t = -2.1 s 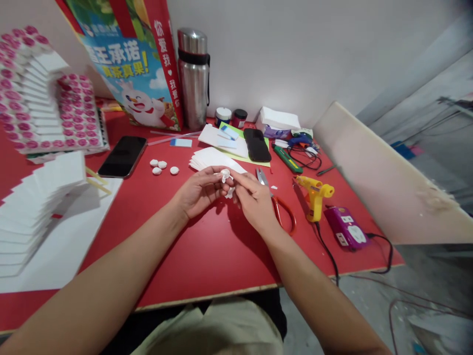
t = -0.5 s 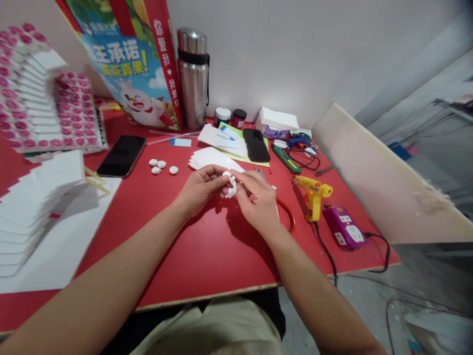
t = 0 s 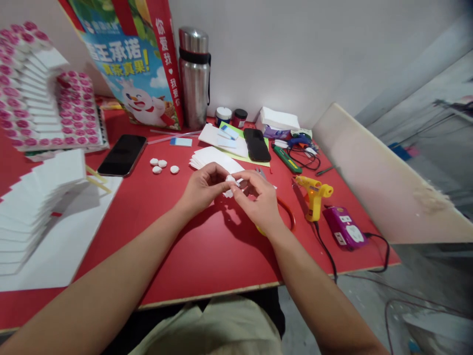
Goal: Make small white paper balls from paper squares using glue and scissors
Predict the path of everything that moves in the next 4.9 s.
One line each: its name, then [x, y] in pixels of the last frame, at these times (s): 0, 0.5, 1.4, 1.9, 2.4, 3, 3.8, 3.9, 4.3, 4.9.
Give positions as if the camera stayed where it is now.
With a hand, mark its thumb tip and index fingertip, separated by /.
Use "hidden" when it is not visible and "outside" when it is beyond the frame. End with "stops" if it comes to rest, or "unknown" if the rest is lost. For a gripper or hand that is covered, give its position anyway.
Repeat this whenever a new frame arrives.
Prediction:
left hand: [238, 184]/[228, 179] [234, 183]/[228, 178] [233, 183]/[227, 183] [234, 184]/[227, 185] [230, 171]/[222, 179] [236, 177]/[225, 178] [232, 177]/[229, 177] [233, 179]/[229, 177] [235, 181]/[231, 180] [236, 183]/[233, 179]

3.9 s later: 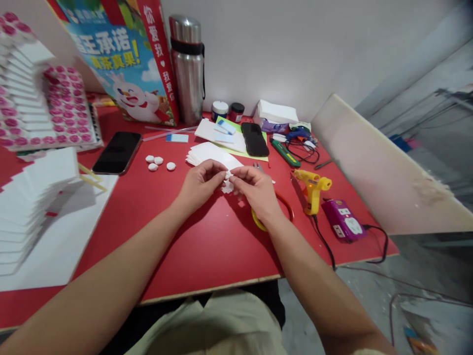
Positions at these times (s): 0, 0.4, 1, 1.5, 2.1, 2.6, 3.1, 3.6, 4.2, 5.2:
left hand: [229, 174]/[226, 173] [232, 177]/[228, 175] [233, 179]/[230, 174] [230, 171]/[225, 180] [232, 177]/[237, 177] [233, 174]/[235, 170] [231, 178]/[224, 172] [232, 176]/[229, 171] [234, 180]/[236, 171] [225, 174]/[225, 167]
right hand: [229, 176]/[231, 173] [228, 178]/[229, 176] [229, 173]/[232, 181] [227, 178]/[225, 171] [228, 176]/[227, 174] [234, 176]/[229, 168] [238, 174]/[235, 169] [231, 174]/[232, 171] [230, 175]/[233, 171] [275, 210]/[276, 196]

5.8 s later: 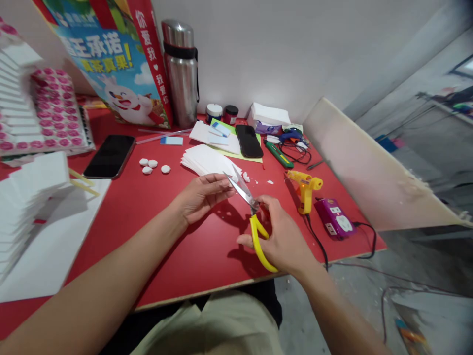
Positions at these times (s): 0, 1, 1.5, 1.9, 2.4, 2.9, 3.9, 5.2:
scissors with yellow and red handles: [255, 211] [262, 211] [268, 205] [269, 202] [253, 211] [252, 210] [251, 209] [254, 216]
right hand: [238, 235]/[254, 202] [251, 213]/[259, 204] [261, 207]/[272, 200] [255, 210]/[269, 195] [238, 226]/[252, 201] [238, 223]/[252, 201] [239, 217]/[253, 198] [247, 220]/[253, 207]

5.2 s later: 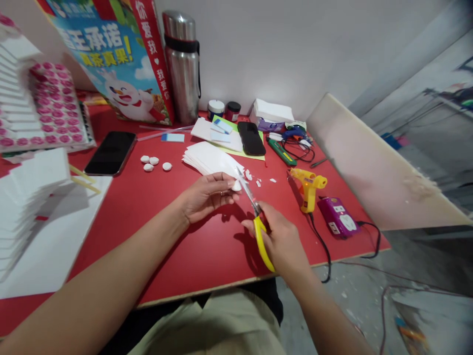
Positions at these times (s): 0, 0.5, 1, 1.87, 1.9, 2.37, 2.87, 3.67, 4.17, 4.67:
small white paper ball: [236, 185] [237, 184] [239, 185] [238, 186] [237, 185] [228, 181] [226, 178] [158, 174] stops
scissors with yellow and red handles: [257, 214] [263, 211] [262, 209] [278, 202] [277, 201] [272, 209] stops
white paper sheet: [214, 159] [214, 159] [214, 159] [214, 159] [214, 159] [214, 159] [214, 159] [215, 160] [221, 161] [233, 172]
left hand: [238, 185]/[235, 183] [240, 190]/[235, 180] [241, 193]/[239, 181] [239, 193]/[242, 179] [240, 192]/[241, 178] [233, 185]/[237, 177] [232, 179]/[234, 177] [160, 174]/[160, 175] [205, 147]/[199, 141] [221, 174]/[214, 169]
right hand: [249, 218]/[256, 205] [246, 225]/[263, 198] [243, 222]/[261, 195] [274, 204]/[283, 202] [274, 204]/[283, 202] [256, 189]/[258, 185] [225, 177]/[234, 182] [223, 179]/[227, 174] [242, 165]/[241, 170] [255, 149]/[246, 165]

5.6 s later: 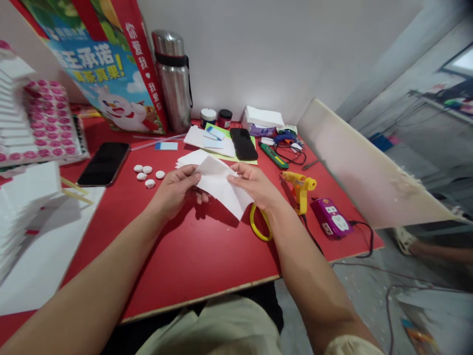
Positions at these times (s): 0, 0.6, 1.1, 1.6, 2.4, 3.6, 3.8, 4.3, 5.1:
white paper sheet: [223, 185] [224, 186] [222, 186] [222, 189] [224, 193] [226, 193] [224, 193] [221, 191] [224, 199]
left hand: [205, 175]/[207, 174] [202, 180]/[212, 176] [199, 179]/[203, 182] [212, 180]/[209, 187] [210, 180]/[207, 188] [209, 182]/[211, 178] [211, 185]/[213, 180] [205, 178]/[204, 178] [210, 185]/[211, 184]
right hand: [224, 177]/[227, 174] [234, 175]/[228, 175] [233, 177]/[227, 180] [226, 179]/[221, 168] [227, 176]/[215, 171] [226, 185]/[217, 176] [219, 188]/[221, 184] [221, 187]/[212, 186] [208, 192]/[212, 199]

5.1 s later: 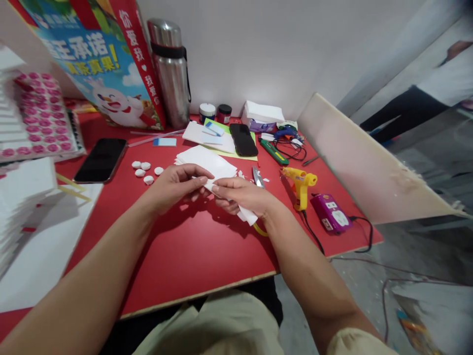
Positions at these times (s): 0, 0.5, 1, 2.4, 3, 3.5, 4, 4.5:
white paper sheet: [224, 194] [224, 195] [226, 194] [219, 187] [216, 189] [227, 211] [230, 207] [228, 206]
left hand: [210, 181]/[210, 180] [212, 185]/[211, 186] [211, 184]/[210, 186] [208, 174]/[212, 198] [215, 188]/[208, 198] [210, 177]/[211, 183] [211, 181]/[218, 172] [217, 179]/[223, 173]
right hand: [208, 188]/[212, 195] [211, 186]/[211, 197] [214, 184]/[215, 193] [219, 184]/[219, 192] [215, 188]/[219, 196] [213, 177]/[216, 190] [215, 174]/[218, 189] [217, 174]/[215, 182]

